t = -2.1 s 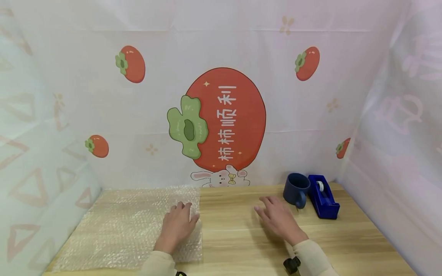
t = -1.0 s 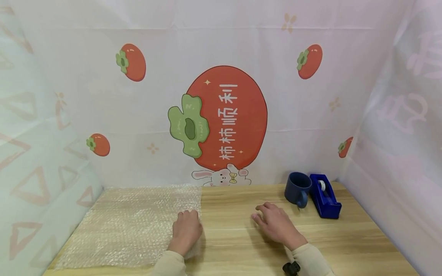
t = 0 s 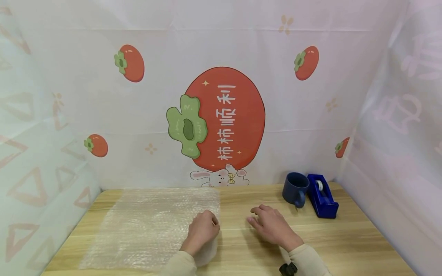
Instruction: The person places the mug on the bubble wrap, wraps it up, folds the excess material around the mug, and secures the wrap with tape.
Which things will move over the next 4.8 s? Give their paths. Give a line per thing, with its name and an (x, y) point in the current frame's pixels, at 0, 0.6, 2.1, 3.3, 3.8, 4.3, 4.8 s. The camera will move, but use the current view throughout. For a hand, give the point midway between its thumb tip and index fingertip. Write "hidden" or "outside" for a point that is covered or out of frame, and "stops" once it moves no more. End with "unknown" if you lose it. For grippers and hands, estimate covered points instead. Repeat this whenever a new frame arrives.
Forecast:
clear bubble wrap sheet: (160, 225) (171, 226) (173, 226) (171, 229) (186, 229) (206, 224) (224, 222)
left hand: (213, 227) (226, 226) (201, 218) (189, 218) (187, 218) (187, 219) (189, 221)
right hand: (246, 217) (243, 219) (222, 226) (221, 225) (237, 222) (256, 218) (273, 216)

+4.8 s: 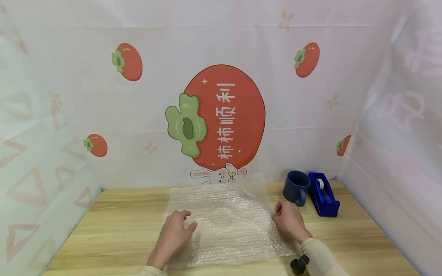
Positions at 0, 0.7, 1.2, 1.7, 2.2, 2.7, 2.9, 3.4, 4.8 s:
clear bubble wrap sheet: (224, 222) (236, 220) stops
left hand: (189, 220) (195, 224) (199, 227) (201, 235) (202, 240) stops
right hand: (273, 215) (284, 215) (289, 207) (300, 196) (300, 193) stops

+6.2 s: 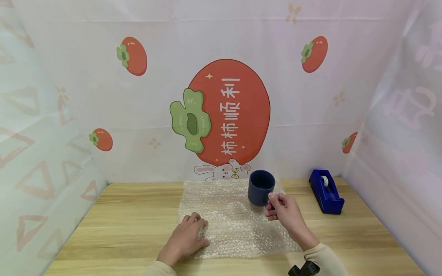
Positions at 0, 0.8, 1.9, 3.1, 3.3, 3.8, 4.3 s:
dark blue mug: (261, 189) (241, 198) (236, 201) stops
right hand: (266, 199) (246, 210) (241, 213) (232, 218) (233, 221) (258, 232) (278, 239)

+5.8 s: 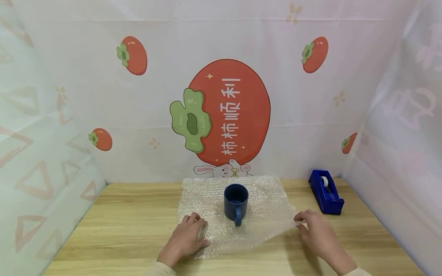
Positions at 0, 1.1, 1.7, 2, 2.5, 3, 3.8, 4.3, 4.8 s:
clear bubble wrap sheet: (236, 215) (222, 214) stops
right hand: (293, 226) (249, 183) (232, 180) (228, 182) (225, 185) (224, 186) (222, 185) (220, 190) (219, 193)

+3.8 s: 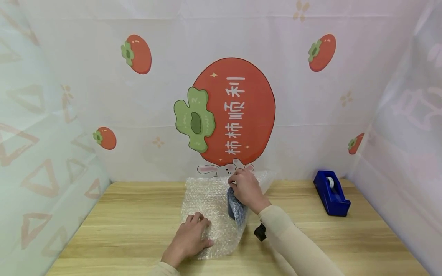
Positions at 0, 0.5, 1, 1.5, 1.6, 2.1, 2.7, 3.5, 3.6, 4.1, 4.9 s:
left hand: (209, 236) (209, 236) (208, 232) (193, 202) (189, 196) (187, 194) (194, 196) (209, 194) (210, 195) (218, 197) (230, 191)
right hand: (226, 185) (223, 190) (222, 193) (223, 193) (223, 194) (223, 195) (223, 195) (224, 194) (224, 194) (226, 195) (228, 195)

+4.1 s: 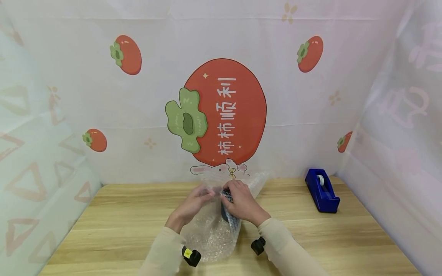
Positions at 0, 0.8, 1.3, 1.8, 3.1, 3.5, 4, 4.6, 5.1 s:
clear bubble wrap sheet: (222, 213) (224, 215) (227, 213) (229, 212) (232, 211) (231, 210) (235, 208) (238, 207) (240, 207)
dark blue mug: (231, 205) (231, 205) (231, 205) (231, 205) (235, 202) (235, 201) (238, 199) (240, 200) (242, 202)
left hand: (210, 197) (223, 191) (225, 191) (232, 201) (229, 194) (229, 195) (233, 195) (238, 199) (239, 201)
right hand: (219, 195) (221, 195) (236, 187) (237, 196) (244, 199) (240, 196) (241, 201) (245, 206) (255, 198)

